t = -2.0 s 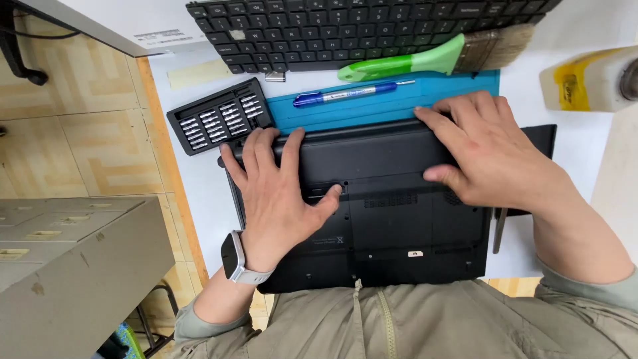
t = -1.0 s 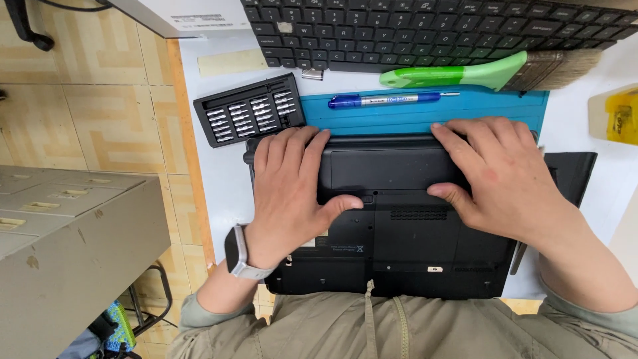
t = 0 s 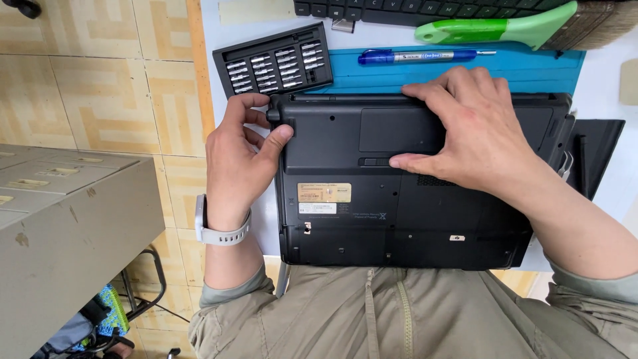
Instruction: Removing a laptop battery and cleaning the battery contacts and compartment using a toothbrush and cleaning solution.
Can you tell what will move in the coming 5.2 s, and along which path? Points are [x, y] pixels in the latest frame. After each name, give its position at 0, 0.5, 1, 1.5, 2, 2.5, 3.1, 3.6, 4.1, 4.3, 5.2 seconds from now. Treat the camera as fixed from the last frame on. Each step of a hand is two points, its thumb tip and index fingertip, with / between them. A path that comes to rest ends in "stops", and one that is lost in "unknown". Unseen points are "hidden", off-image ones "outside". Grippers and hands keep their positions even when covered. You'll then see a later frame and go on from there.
black laptop: [414, 182] [413, 177] [417, 184] [431, 206] [431, 222] [435, 218] [437, 273] [419, 313] [415, 283] [413, 288] [433, 299]
left hand: [287, 129]/[267, 103] [289, 127]/[268, 100] [304, 136]/[269, 101] [312, 189]/[276, 128] [307, 183]/[273, 132] [297, 182]/[264, 127] [264, 171]/[250, 122] [235, 208]/[223, 153] [242, 181]/[229, 131] [243, 188]/[228, 133] [254, 253]/[211, 183]
right hand: [395, 166]/[408, 86] [536, 118]/[560, 84] [553, 128]/[571, 95] [627, 143]/[632, 109] [637, 168]/outside outside outside outside outside [637, 317]/outside outside

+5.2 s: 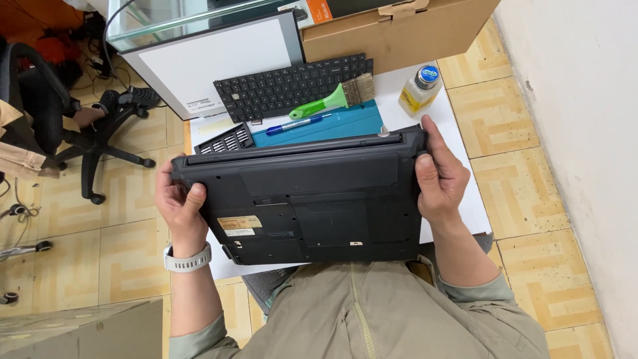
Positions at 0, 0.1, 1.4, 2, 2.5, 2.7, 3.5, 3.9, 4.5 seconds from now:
black laptop: [304, 201] [302, 199] [306, 179] [315, 163] [319, 176] [307, 177] [323, 191] [314, 199] [309, 199]
left hand: [194, 182]/[177, 157] [188, 189]/[167, 160] [192, 211]/[146, 178] [225, 176]/[202, 161] [226, 193]/[206, 180] [236, 199]/[210, 185] [240, 203]/[227, 197] [248, 203]/[233, 198] [243, 185]/[235, 185]
right hand: [429, 159]/[431, 127] [435, 156]/[435, 120] [449, 153]/[447, 124] [421, 107]/[419, 81] [422, 120]/[416, 101] unknown

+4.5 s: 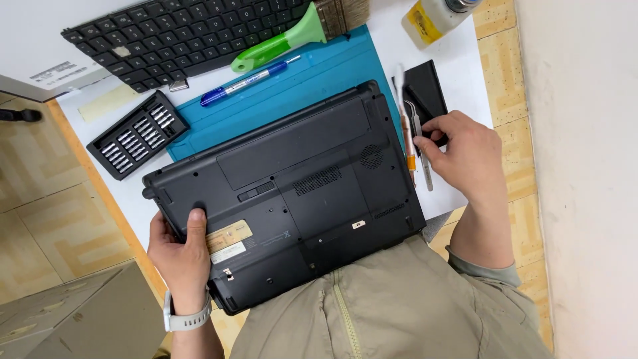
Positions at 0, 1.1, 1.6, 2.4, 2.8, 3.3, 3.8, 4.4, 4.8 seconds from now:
black laptop: [291, 199] [294, 198] [307, 192] [283, 192] [294, 184] [291, 182] [291, 189] stops
black precision screwdriver: [421, 108] [444, 81] [290, 105] [287, 113] [282, 165] [270, 167] [262, 180] [257, 185] [266, 181]
silver screwdriver bit: hidden [435, 132] [276, 159] [250, 137] [251, 165] hidden hidden hidden hidden
left hand: [197, 209]/[182, 204] [205, 211]/[186, 236] [216, 207]/[191, 235] [172, 186]/[149, 187] [195, 172]/[171, 169] [191, 165]/[172, 164] stops
right hand: [420, 139]/[426, 134] [444, 96]/[436, 72] [290, 132]/[288, 77] [291, 115]/[290, 88] [288, 176]/[278, 155] [274, 181]/[259, 165] [270, 175]/[247, 182] [271, 173]/[247, 185] [282, 165]/[256, 184]

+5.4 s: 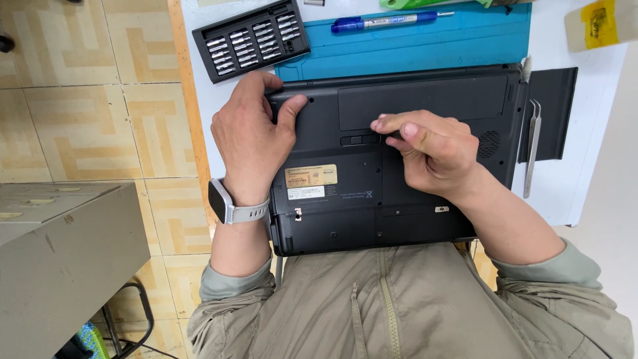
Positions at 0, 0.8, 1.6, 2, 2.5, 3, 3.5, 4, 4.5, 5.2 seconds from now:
black precision screwdriver: [395, 133] [394, 135] [397, 134] [399, 134] [442, 107] [610, 109] outside outside outside [625, 115]
silver screwdriver bit: hidden hidden hidden hidden [375, 139] hidden hidden hidden hidden [391, 31]
silver screwdriver bit: [446, 14] [446, 14] [446, 14] [446, 14] [446, 14] [446, 14] [446, 14] hidden hidden [530, 112]
left hand: [300, 94]/[277, 87] [301, 94]/[277, 89] [269, 79]/[255, 77] [233, 72]/[221, 71] [395, 162]/[390, 138] [397, 134]/[390, 144] [360, 48]/[368, 50] [405, 24]/[419, 32] [515, 69]/[514, 73] [544, 106]/[563, 111]
right hand: [396, 129]/[405, 125] [393, 130]/[407, 129] [385, 130]/[407, 126] [385, 132]/[407, 126] [423, 113]/[485, 65] [590, 106]/outside [611, 94]/outside [629, 73]/outside [620, 83]/outside [607, 113]/outside

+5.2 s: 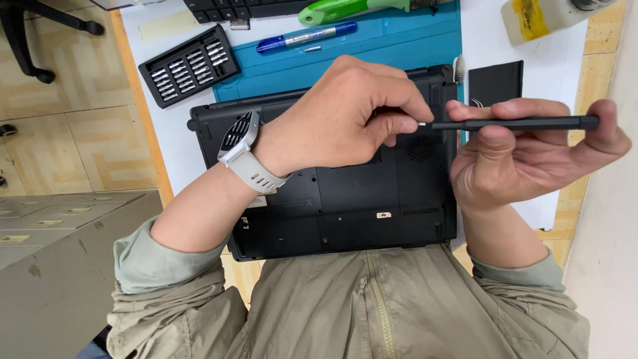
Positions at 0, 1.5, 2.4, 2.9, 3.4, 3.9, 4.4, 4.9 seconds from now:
black precision screwdriver: [512, 124] [316, 138] [307, 147] [303, 147] [304, 147] [307, 148] [287, 142] [289, 144]
silver screwdriver bit: [423, 124] [289, 129] hidden hidden hidden hidden hidden hidden
left hand: [413, 122]/[425, 127] [125, 78]/[130, 79] [84, 86]/[78, 80] [92, 85]/[87, 78] [93, 83]/[90, 77] [94, 82]/[92, 75] [93, 84]/[92, 77] [304, 146]/[239, 104]
right hand: [499, 122]/[599, 115] [321, 157]/[306, 122] [305, 150]/[295, 141] [305, 144]/[308, 145] [311, 143]/[305, 140] [315, 147]/[312, 141] [293, 151]/[277, 141] [291, 161]/[282, 142]

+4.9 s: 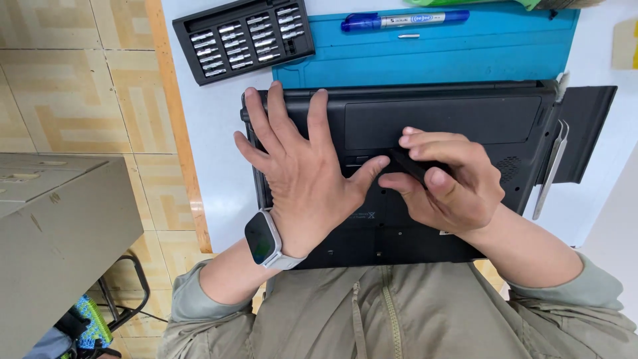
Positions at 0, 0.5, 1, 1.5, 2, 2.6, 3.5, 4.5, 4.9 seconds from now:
black laptop: [392, 175] [393, 173] [391, 175] [392, 174] [394, 174] [397, 171] [399, 180] [402, 185] [408, 198]
black precision screwdriver: [411, 167] [409, 171] [409, 166] [411, 165] [412, 167] [412, 163] [408, 171] [493, 181] [621, 129]
left hand: [384, 153]/[318, 95] [369, 153]/[322, 97] [374, 145]/[323, 97] [374, 147]/[323, 97] [393, 150]/[323, 94] [372, 151]/[325, 94] [361, 177]/[380, 163] [366, 192]/[381, 163] [324, 179]/[334, 142]
right hand: [388, 178]/[435, 175] [420, 171]/[399, 158] [389, 174]/[425, 180] [390, 165]/[432, 174] [399, 159]/[432, 169] [399, 156]/[429, 167] [410, 158]/[429, 175] [453, 174]/[549, 176] [607, 134]/outside

